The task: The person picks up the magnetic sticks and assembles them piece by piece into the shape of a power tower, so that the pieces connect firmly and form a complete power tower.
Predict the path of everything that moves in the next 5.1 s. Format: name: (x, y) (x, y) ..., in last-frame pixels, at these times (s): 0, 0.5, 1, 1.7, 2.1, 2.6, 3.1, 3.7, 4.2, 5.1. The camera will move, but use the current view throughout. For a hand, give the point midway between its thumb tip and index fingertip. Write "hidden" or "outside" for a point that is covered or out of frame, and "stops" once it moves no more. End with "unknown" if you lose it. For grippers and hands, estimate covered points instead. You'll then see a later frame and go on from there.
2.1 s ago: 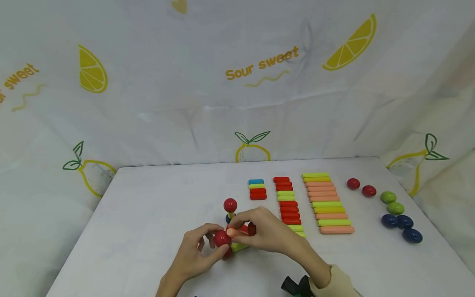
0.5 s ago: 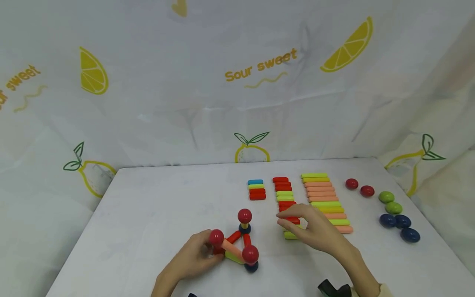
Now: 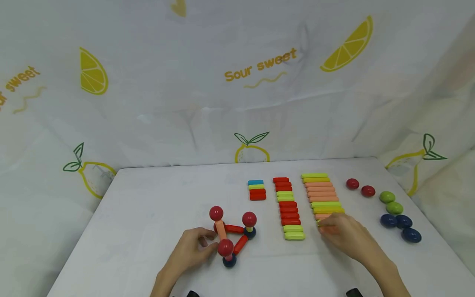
magnetic stick and ball tower: (232, 237) (235, 236) (242, 237) (242, 238) (241, 238) (241, 238) (243, 239) (241, 248) (240, 243) (246, 238)
long peach stick: (221, 230) (224, 229) (234, 226) (235, 225) (235, 225) (236, 226) (236, 228) (242, 235) (242, 231) (254, 231)
long peach stick: (335, 230) (333, 233) (319, 227) (243, 235) (244, 242) (243, 247) (244, 246) (231, 248) (230, 240) (239, 230)
long lime stick: (333, 222) (333, 222) (333, 222) (333, 222) (333, 222) (333, 222) (333, 222) (333, 222) (331, 223) (304, 212)
left hand: (223, 242) (239, 253) (236, 258) (231, 245) (234, 251) (233, 249) (236, 259) (232, 245) (237, 265) (236, 259)
right hand: (325, 234) (328, 238) (313, 227) (239, 235) (239, 246) (238, 249) (252, 233) (318, 222) (331, 229) (302, 214)

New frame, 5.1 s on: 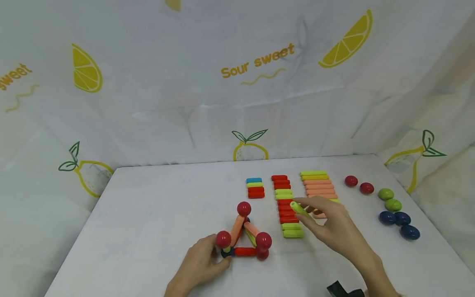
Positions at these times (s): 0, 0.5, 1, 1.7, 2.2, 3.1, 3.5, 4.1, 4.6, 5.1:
long lime stick: (301, 211) (241, 232) (245, 245) (245, 245) (247, 248) (246, 247) (246, 247) (245, 247) (241, 248) (241, 248)
short red stick: (256, 196) (256, 196) (256, 196) (256, 196) (256, 196) (258, 201) (257, 207) (248, 237) (245, 240) (246, 242)
left hand: (234, 258) (236, 252) (234, 240) (236, 245) (238, 257) (239, 251) (236, 256) (237, 253) (235, 242) (237, 242)
right hand: (300, 213) (238, 233) (241, 250) (240, 245) (263, 199) (260, 205) (259, 211) (248, 243) stops

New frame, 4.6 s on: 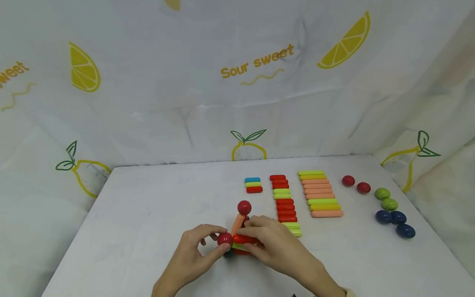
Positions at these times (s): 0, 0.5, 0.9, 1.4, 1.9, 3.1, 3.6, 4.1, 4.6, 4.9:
magnetic stick and ball tower: (243, 235) (242, 235) (242, 235) (233, 228) (233, 223) (226, 225) (225, 225) (233, 227) (235, 244) (231, 243)
long peach stick: hidden hidden (251, 230) (244, 228) (242, 226) (233, 231) (234, 234) (235, 238) hidden hidden
long peach stick: (238, 224) (239, 225) (236, 224) (232, 217) (232, 215) hidden hidden (240, 220) (244, 251) (238, 251)
long lime stick: (241, 247) (241, 247) (242, 248) (230, 242) (225, 237) hidden hidden (228, 217) (233, 237) (232, 234)
short red stick: (245, 239) (245, 240) (240, 239) (227, 228) (223, 224) (218, 213) (219, 213) (223, 215) (232, 229) (232, 226)
short red stick: (255, 190) (255, 190) (255, 190) (254, 192) (256, 194) (232, 222) (230, 226) (233, 230) (224, 248) (218, 242)
left hand: (235, 242) (237, 242) (231, 237) (233, 233) (243, 240) (225, 232) (224, 230) (227, 228) (227, 231) (225, 222)
right hand: (244, 243) (244, 241) (263, 194) (260, 196) (258, 196) (234, 224) (234, 226) (240, 211) (256, 191) (256, 193)

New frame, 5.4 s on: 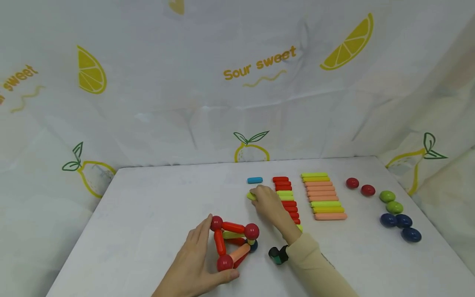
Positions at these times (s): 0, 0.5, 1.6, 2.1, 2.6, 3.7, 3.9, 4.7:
magnetic stick and ball tower: (234, 244) (237, 243) (232, 236) (237, 237) stops
short red stick: (234, 227) (239, 227) (238, 218) (243, 224) (244, 226) stops
short red stick: (220, 243) (223, 238) (224, 229) (224, 229) stops
short lime stick: (253, 196) (250, 199) (235, 245) stops
short blue stick: (255, 180) (255, 180) (255, 180) (255, 180) (251, 187) (235, 201) stops
right hand: (256, 198) (249, 203) (234, 252) (251, 189) (256, 188) (235, 205) (235, 204) (292, 243)

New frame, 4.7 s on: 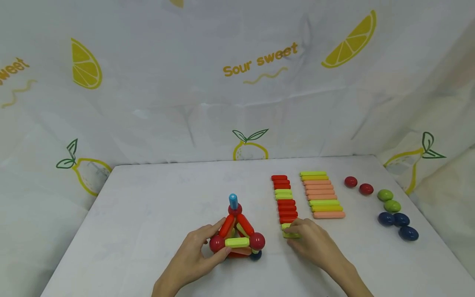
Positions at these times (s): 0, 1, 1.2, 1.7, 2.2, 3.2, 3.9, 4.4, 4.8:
magnetic stick and ball tower: (237, 235) (239, 236) (240, 240) (242, 242) (242, 244) (247, 241) (251, 233) stops
long peach stick: (240, 251) (243, 251) (247, 254) (250, 256) (250, 258) hidden hidden hidden hidden
short red stick: (226, 226) (228, 226) (230, 233) (232, 236) (230, 239) (244, 248) (253, 240) stops
short lime stick: (237, 243) (240, 242) (244, 246) (247, 249) (247, 250) (256, 232) (260, 222) stops
short blue stick: (233, 201) (234, 202) (232, 207) (232, 210) (229, 212) (223, 236) (232, 232) stops
short lime stick: (292, 234) (259, 233) (263, 234) (266, 235) (267, 233) (252, 207) (251, 198) stops
short lime stick: (290, 227) hidden hidden hidden hidden (288, 231) (272, 229) (273, 235) (273, 235)
left hand: (236, 234) (238, 235) (239, 240) (238, 217) (239, 220) (235, 244) (243, 241) stops
right hand: (291, 242) (259, 236) (262, 237) (265, 239) (266, 238) (289, 235) (275, 232) (275, 237) (327, 196)

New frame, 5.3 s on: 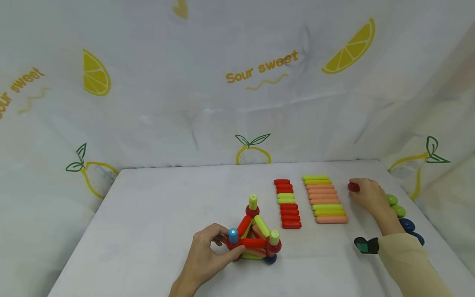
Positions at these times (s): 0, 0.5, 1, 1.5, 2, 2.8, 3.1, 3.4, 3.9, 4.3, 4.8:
red ball: (354, 186) (352, 189) (351, 190) (304, 170) (255, 192) stops
red ball: (369, 194) (369, 194) (369, 194) (369, 194) (369, 194) (369, 194) (369, 193) (368, 193) (363, 198) (326, 181) (278, 224)
right hand: (359, 188) (357, 191) (355, 191) (305, 173) (255, 198) (318, 165) (362, 179) (369, 192) (367, 198) (328, 183) (278, 229)

